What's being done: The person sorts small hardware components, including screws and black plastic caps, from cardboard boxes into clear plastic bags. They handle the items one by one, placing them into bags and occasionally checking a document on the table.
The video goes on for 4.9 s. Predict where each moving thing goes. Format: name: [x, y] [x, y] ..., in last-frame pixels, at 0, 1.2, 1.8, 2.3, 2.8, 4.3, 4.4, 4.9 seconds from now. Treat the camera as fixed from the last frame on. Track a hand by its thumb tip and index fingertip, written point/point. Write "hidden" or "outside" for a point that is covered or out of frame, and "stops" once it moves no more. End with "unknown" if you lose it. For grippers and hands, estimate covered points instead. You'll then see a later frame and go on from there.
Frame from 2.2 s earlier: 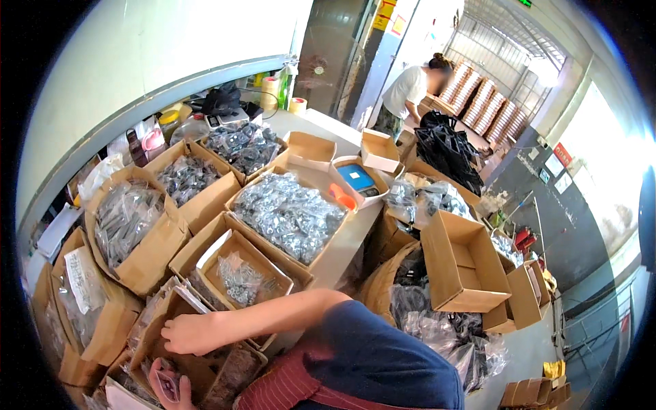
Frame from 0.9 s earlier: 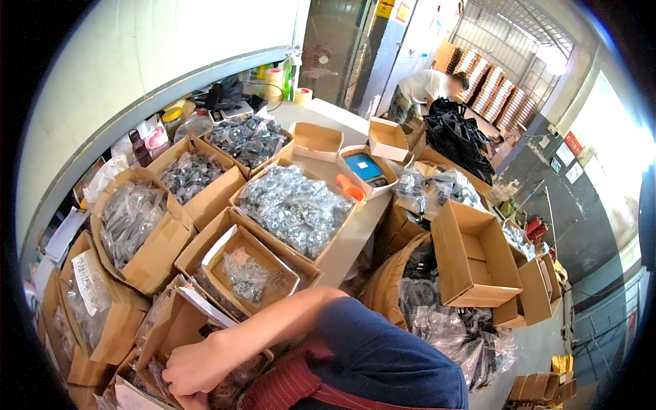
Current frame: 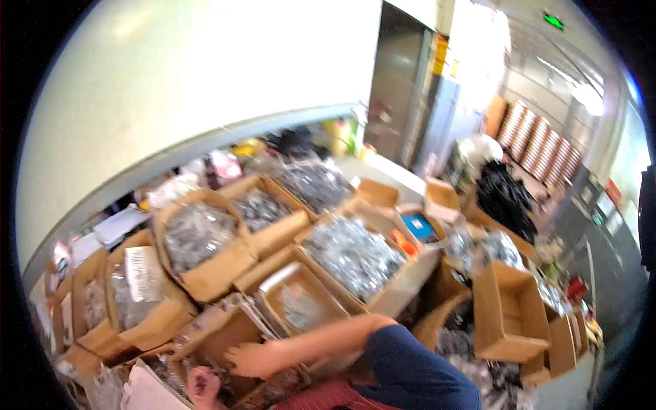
small clear zip bag: [201, 383] [180, 393] [185, 381] [232, 362] [242, 358] [172, 409] [178, 409] [186, 404]
black plastic cap: hidden [223, 353] [240, 390] [259, 342] [259, 346] hidden hidden hidden
left hand: [213, 376]/[207, 375] [154, 393]/[161, 367] [164, 372]/[167, 354] [200, 352]/[214, 342] [214, 348]/[233, 337] [181, 399]/[162, 387] [185, 399]/[168, 388] [194, 396]/[179, 383]
right hand: [260, 376]/[237, 370] [233, 358]/[217, 357] [249, 386]/[212, 380] [260, 351]/[249, 346] [258, 353]/[246, 347] [238, 357]/[217, 351] [237, 362]/[218, 357] [235, 354]/[227, 354]

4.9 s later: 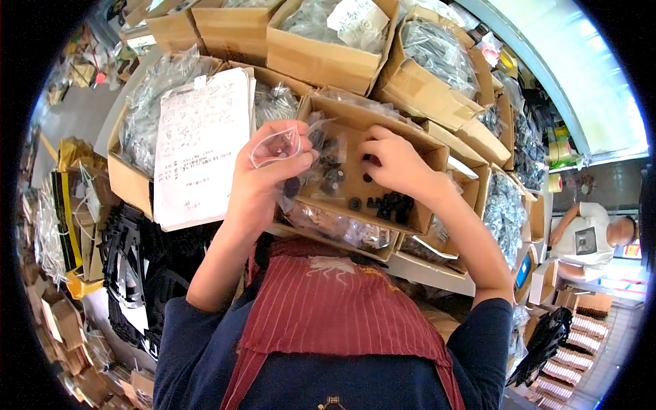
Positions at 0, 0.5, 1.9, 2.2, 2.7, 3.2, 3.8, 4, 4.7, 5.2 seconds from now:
small clear zip bag: [279, 154] [282, 152] [292, 152] [304, 154] [304, 154] [303, 156] [304, 155] [303, 158] [309, 157] [311, 155]
handful of black plastic caps: hidden hidden [392, 196] [392, 196] [392, 196] [392, 196] [384, 188] [382, 186] [372, 177] hidden
left hand: [308, 159]/[304, 128] [311, 157]/[306, 126] [322, 157]/[315, 129] [332, 161]/[326, 134] [331, 162]/[326, 135] [330, 163]/[325, 136] [330, 162]/[324, 134] [330, 166]/[325, 139] stops
right hand: [369, 167]/[362, 158] [338, 169]/[338, 158] [415, 188]/[402, 173] [407, 173]/[403, 166] [407, 184]/[400, 175] [407, 207]/[409, 207] [369, 207]/[357, 199] [366, 200]/[357, 194] [371, 181]/[368, 172] [351, 200]/[346, 195]

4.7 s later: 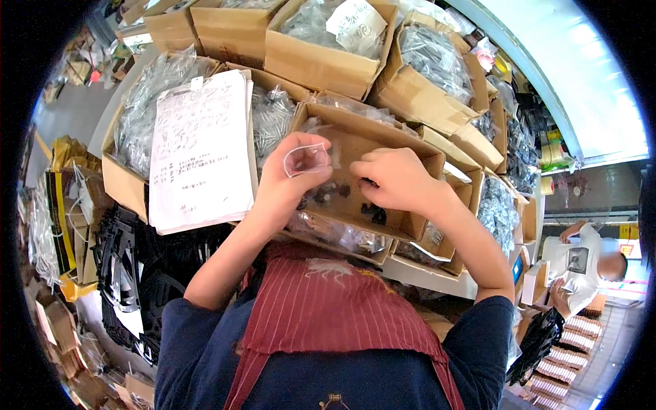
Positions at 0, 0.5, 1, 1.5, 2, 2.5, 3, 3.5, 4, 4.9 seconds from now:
small clear zip bag: [306, 162] [309, 160] [330, 179] [313, 160] [315, 161] [337, 175] [327, 165] [322, 164] [325, 163] [328, 166]
left hand: [329, 172]/[326, 147] [329, 171]/[325, 145] [349, 196]/[353, 156] [345, 172]/[345, 142] [340, 171]/[339, 146] [351, 192]/[355, 169] [347, 181]/[349, 158] [342, 176]/[343, 156] [344, 177]/[345, 157] [346, 184]/[349, 162]
right hand: [367, 186]/[364, 177] [346, 204]/[342, 199] [359, 179]/[346, 164] [397, 194]/[378, 176] [386, 192]/[377, 179] [373, 169]/[355, 143] [385, 195]/[378, 183] [396, 175]/[396, 167] [387, 209]/[383, 197] [399, 199]/[406, 194]

